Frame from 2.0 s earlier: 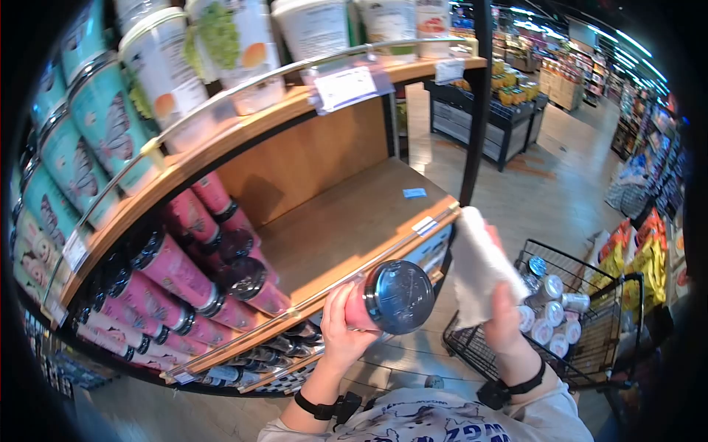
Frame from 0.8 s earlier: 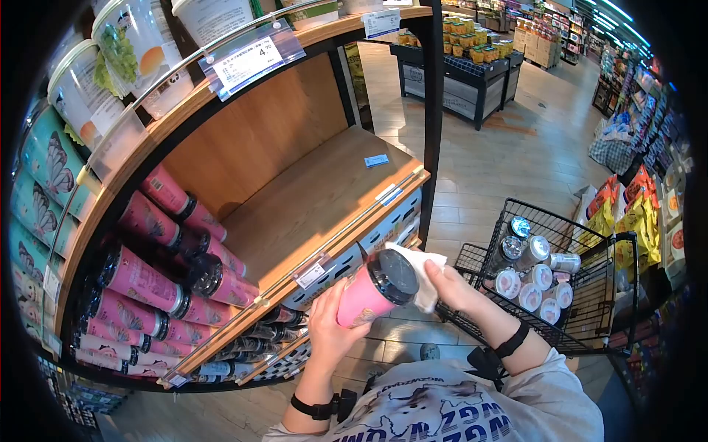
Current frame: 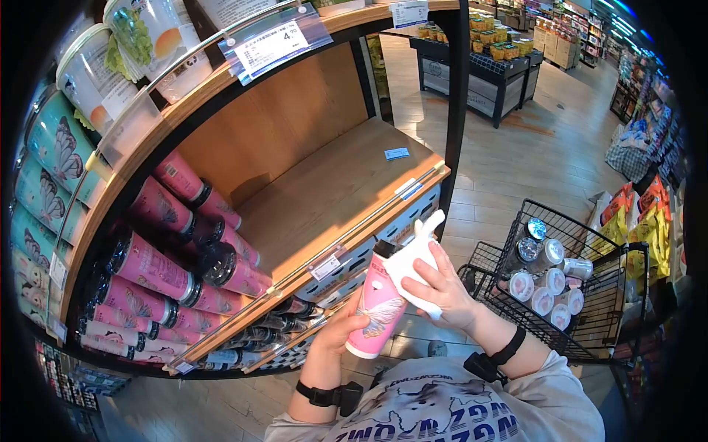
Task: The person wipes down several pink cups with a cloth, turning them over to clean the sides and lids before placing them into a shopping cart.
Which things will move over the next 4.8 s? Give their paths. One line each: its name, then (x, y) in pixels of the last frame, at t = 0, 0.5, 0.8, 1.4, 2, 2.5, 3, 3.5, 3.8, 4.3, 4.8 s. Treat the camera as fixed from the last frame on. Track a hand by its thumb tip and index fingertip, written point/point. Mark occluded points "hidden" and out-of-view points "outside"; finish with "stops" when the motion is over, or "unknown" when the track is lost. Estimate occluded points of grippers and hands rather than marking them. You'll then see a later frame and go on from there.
pink butterfly cup with black lid: (378, 301) (371, 283) (370, 281) (363, 281) (344, 278) (364, 280) (330, 275) (384, 301) (378, 293) (373, 300) (333, 274)
white cloth: (417, 266) (445, 231) (385, 257) (432, 234) (393, 325) (378, 258) (419, 295) (408, 259) (426, 262) (397, 240) (415, 307)
left hand: (367, 315)/(377, 281) (362, 300)/(362, 269) (322, 281)/(361, 263) (324, 298)/(371, 282) (323, 293)/(354, 274) (341, 284)/(368, 274) (318, 291)/(345, 270) (388, 332)/(371, 277) (380, 332)/(367, 279) (362, 315)/(375, 283) (311, 275)/(347, 268)
right hand: (413, 304)/(399, 286) (452, 242)/(440, 220) (387, 298)/(368, 265) (440, 251)/(424, 213) (414, 323)/(388, 326) (378, 301)/(361, 265) (435, 253)/(407, 265) (424, 269)/(393, 248) (433, 246)/(413, 252) (397, 293)/(385, 255) (424, 281)/(407, 297)

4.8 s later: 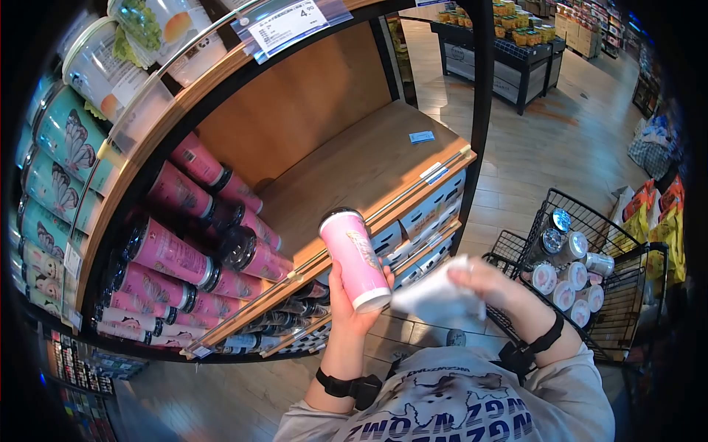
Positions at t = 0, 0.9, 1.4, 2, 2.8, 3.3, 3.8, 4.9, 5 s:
pink butterfly cup with black lid: (355, 260) (374, 260) (369, 280) (383, 288) (406, 283) (402, 272) (401, 269) (385, 273) (386, 273)
white cloth: (439, 296) (429, 241) (422, 259) (435, 269) (451, 243) (453, 245) (448, 256) (435, 268) (435, 268)
left hand: (333, 260)/(370, 253) (360, 277)/(378, 259) (345, 314)/(386, 269) (339, 289)/(403, 274) (370, 281)/(407, 281) (386, 302)/(394, 278) (366, 292)/(392, 280) (340, 294)/(397, 281) (340, 294)/(398, 282)
right hand: (450, 269)/(431, 286) (427, 277)/(420, 237) (438, 244)/(423, 232) (433, 243)/(415, 238) (435, 234)/(430, 211) (436, 239)/(433, 208) (433, 250)/(416, 234) (409, 285)/(396, 262) (411, 285)/(396, 263)

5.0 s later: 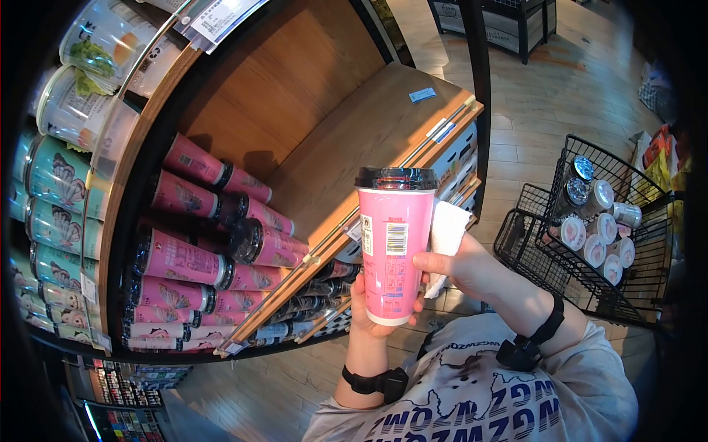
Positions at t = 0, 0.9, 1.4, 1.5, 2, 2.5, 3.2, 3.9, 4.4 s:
pink butterfly cup with black lid: (394, 246) (416, 215) (435, 203) (432, 205) (439, 212) (448, 222) (433, 223) (431, 223) (431, 229)
white cloth: (447, 235) (452, 229) (466, 224) (466, 219) (466, 234) (406, 214) (395, 221) (463, 241) (470, 240)
left hand: (348, 275)/(411, 254) (429, 279)/(386, 239) (410, 283)/(381, 239) (430, 279)/(399, 239) (429, 271)/(383, 239) (450, 297)/(407, 244) (440, 290)/(393, 246) (423, 286)/(400, 261) (434, 290)/(396, 266)
right hand: (419, 259)/(403, 234) (424, 229)/(409, 216) (455, 208)/(422, 202) (452, 216)/(421, 204) (457, 220)/(436, 197) (480, 216)/(438, 203) (462, 217)/(428, 203) (463, 225)/(427, 212) (459, 230)/(432, 212)

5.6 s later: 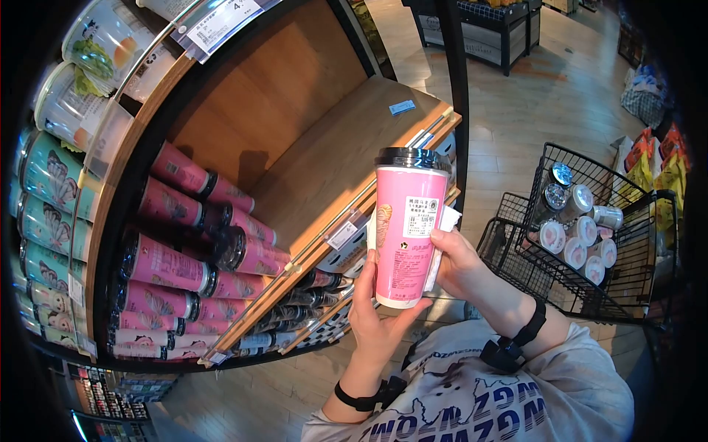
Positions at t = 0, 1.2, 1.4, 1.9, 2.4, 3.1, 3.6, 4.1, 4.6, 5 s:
pink butterfly cup with black lid: (407, 227) (398, 212) (401, 211) (415, 214) (423, 218) (421, 219) (425, 228) (416, 228) (424, 208) (430, 197)
white cloth: (445, 232) (438, 220) (438, 225) (374, 223) (380, 222) (379, 218) (411, 248) (437, 274) (446, 251) (456, 214)
left hand: (427, 299)/(369, 262) (423, 282)/(372, 252) (410, 278)/(393, 255) (434, 289)/(384, 257) (444, 294)/(388, 249) (416, 285)/(384, 256) (420, 281)/(386, 254) (431, 275)/(395, 232) (430, 275)/(393, 233) (421, 269)/(390, 231)
right hand: (432, 232)/(407, 216) (421, 221)/(400, 206) (421, 228)/(400, 210) (436, 227)/(407, 212) (450, 225)/(408, 215) (439, 245)/(416, 210) (420, 274)/(427, 207) (432, 205)/(402, 220) (437, 198)/(416, 203) (441, 198)/(430, 190)

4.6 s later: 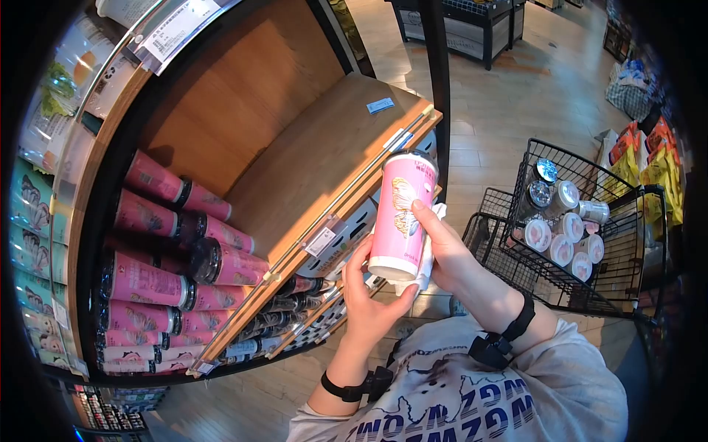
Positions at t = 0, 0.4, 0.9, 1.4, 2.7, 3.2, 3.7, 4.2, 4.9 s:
pink butterfly cup with black lid: (403, 215) (409, 205) (428, 203) (422, 205) (411, 221) (410, 223) (405, 228) (398, 228) (396, 230)
white cloth: (427, 260) (437, 222) (377, 204) (373, 206) (435, 250) (442, 247) (446, 240) (443, 238) (440, 240)
left hand: (411, 285)/(370, 243) (401, 281)/(367, 242) (410, 286)/(378, 243) (401, 282)/(366, 247) (408, 296)/(380, 282) (404, 295)/(379, 282) (403, 294)/(371, 293) stops
right hand: (417, 205)/(395, 210) (420, 206)/(409, 196) (455, 214)/(414, 197) (436, 234)/(409, 198) (443, 203)/(407, 200) (443, 210)/(409, 203) (415, 254)/(414, 200) (409, 252)/(410, 194) (406, 254)/(409, 197)

